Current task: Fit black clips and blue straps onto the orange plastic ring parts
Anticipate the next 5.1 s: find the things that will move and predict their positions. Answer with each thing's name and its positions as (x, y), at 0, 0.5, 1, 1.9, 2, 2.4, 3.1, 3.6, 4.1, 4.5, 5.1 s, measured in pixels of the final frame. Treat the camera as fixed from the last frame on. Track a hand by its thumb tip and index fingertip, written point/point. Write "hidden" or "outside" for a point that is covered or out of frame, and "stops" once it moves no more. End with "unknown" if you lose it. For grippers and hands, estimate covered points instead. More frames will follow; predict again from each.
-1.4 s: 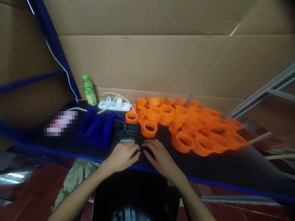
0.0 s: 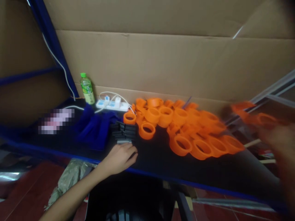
orange plastic ring part: hidden (131, 159) (114, 170) (118, 171) (119, 171) (119, 174) (121, 174) (120, 170) (120, 170) (124, 169) (120, 172)
black roller clip: hidden hidden hidden hidden hidden hidden hidden hidden (132, 126) (128, 145) (121, 144)
left hand: (136, 154)/(136, 154) (118, 152)/(126, 134) (110, 143)/(121, 145) (116, 142)/(124, 143) (118, 143)/(126, 143) (126, 150)/(129, 143) (128, 150)/(130, 144) (123, 144)/(127, 141) (123, 143)/(126, 141) (124, 144)/(125, 140) (123, 145)/(124, 144)

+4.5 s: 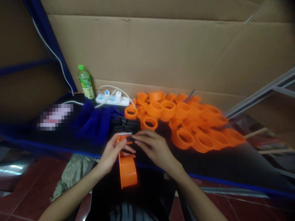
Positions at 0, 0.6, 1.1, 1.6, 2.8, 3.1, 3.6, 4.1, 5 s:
orange plastic ring part: (127, 163) (123, 166) (119, 165) (117, 167) (118, 165) (120, 163) (121, 164) (119, 164) (120, 170)
silver metal blade: (125, 134) (123, 136) (120, 134) (122, 136) (121, 134) (122, 132) (119, 133) (118, 132) (120, 136)
black roller clip: (130, 140) (124, 139) (121, 137) (123, 140) (121, 137) (122, 135) (120, 136) (120, 135) (119, 141)
small blue plastic piece: hidden hidden hidden hidden (113, 108) (126, 127) (128, 133) (125, 136) (127, 143)
left hand: (127, 138)/(128, 134) (125, 140)/(126, 138) (121, 136)/(124, 136) (120, 134)/(122, 139) (118, 132)/(122, 136) (118, 132)/(122, 132) (124, 136)/(123, 133) (123, 135)/(123, 134) (126, 144)/(126, 138)
right hand: (139, 140)/(132, 136) (132, 143)/(127, 143) (134, 144)/(126, 142) (122, 116)/(119, 110) (114, 110)/(107, 101) (130, 132)/(124, 119) (129, 134)/(127, 129) (127, 136)/(125, 130) (131, 148)/(127, 134)

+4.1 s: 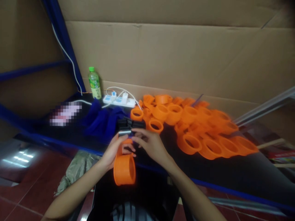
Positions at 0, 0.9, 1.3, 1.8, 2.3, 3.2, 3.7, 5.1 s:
orange plastic ring part: (124, 163) (125, 170) (125, 173) (130, 170) (129, 177) (128, 161) (123, 171) (133, 160)
silver metal blade: (124, 132) (126, 137) (127, 140) hidden hidden hidden (111, 137) hidden
black roller clip: (126, 135) (125, 141) (126, 144) (130, 144) hidden hidden hidden hidden
small blue plastic piece: (131, 137) (133, 143) (133, 148) (139, 148) (128, 158) (120, 146) (107, 150) (119, 144)
left hand: (129, 135)/(128, 134) (132, 144)/(131, 138) (132, 147)/(130, 142) (135, 153)/(133, 140) (136, 157)/(136, 144) (123, 142)/(125, 131) (107, 143)/(125, 133) (126, 143)/(122, 131)
right hand: (133, 137)/(131, 131) (137, 149)/(134, 135) (138, 152)/(135, 139) (140, 154)/(139, 141) (133, 170)/(131, 152) (137, 160)/(136, 141) (110, 122)/(117, 123) (142, 151)/(139, 146)

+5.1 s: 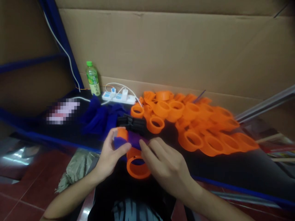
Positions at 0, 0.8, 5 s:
small blue plastic piece: (120, 143) (127, 170) hidden
blue plastic strap: (136, 140) (145, 167) hidden
left hand: (127, 141)/(123, 129) (139, 175)/(134, 137) (145, 154)/(149, 157)

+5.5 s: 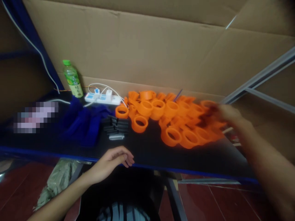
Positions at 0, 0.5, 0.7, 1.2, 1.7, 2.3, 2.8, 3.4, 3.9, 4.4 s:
orange plastic ring part: (182, 109) (169, 107) (165, 106) (104, 157) (110, 161) (112, 160) (111, 159) (118, 158) (119, 161) (117, 159)
silver metal blade: (117, 137) (117, 137) (117, 137) (117, 137) hidden hidden hidden (121, 132) (119, 132) (117, 130)
left hand: (128, 154)/(133, 157) (128, 155)/(134, 154) (125, 157)/(130, 137) (101, 136)/(111, 130) (110, 139)/(112, 134) (113, 140)/(115, 133) (113, 139)/(115, 133) (115, 139)/(115, 133) (118, 141)/(117, 136) (114, 137)/(115, 134)

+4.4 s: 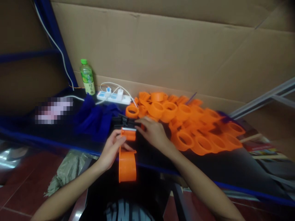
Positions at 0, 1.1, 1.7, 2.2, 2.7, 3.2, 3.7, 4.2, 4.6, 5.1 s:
orange plastic ring part: (127, 158) (129, 156) (131, 157) (125, 159) (121, 160) (121, 161) (120, 160) (123, 157) (126, 157) (127, 158)
silver metal blade: (129, 130) (127, 128) (127, 128) (127, 130) (122, 129) (123, 130) (121, 129) stops
black roller clip: hidden (137, 121) (129, 132) (126, 134) (122, 133) (123, 134) (122, 133) stops
small blue plastic piece: hidden hidden hidden hidden hidden hidden (119, 102) (130, 127) (129, 132) (129, 134)
left hand: (126, 136)/(126, 133) (126, 135)/(126, 133) (127, 136)/(125, 133) (125, 137)/(126, 132) (124, 134)/(124, 132) (119, 130)/(122, 133) (117, 128)/(124, 136) (117, 128)/(125, 132) (124, 131)/(124, 127) (125, 130)/(125, 128)
right hand: (138, 126)/(135, 122) (142, 124)/(139, 119) (138, 135)/(135, 131) (136, 139)/(130, 138) (133, 125)/(126, 120) (120, 110)/(119, 109) (120, 103)/(116, 96) (134, 125)/(127, 118) (132, 135)/(126, 124) (138, 138)/(126, 126)

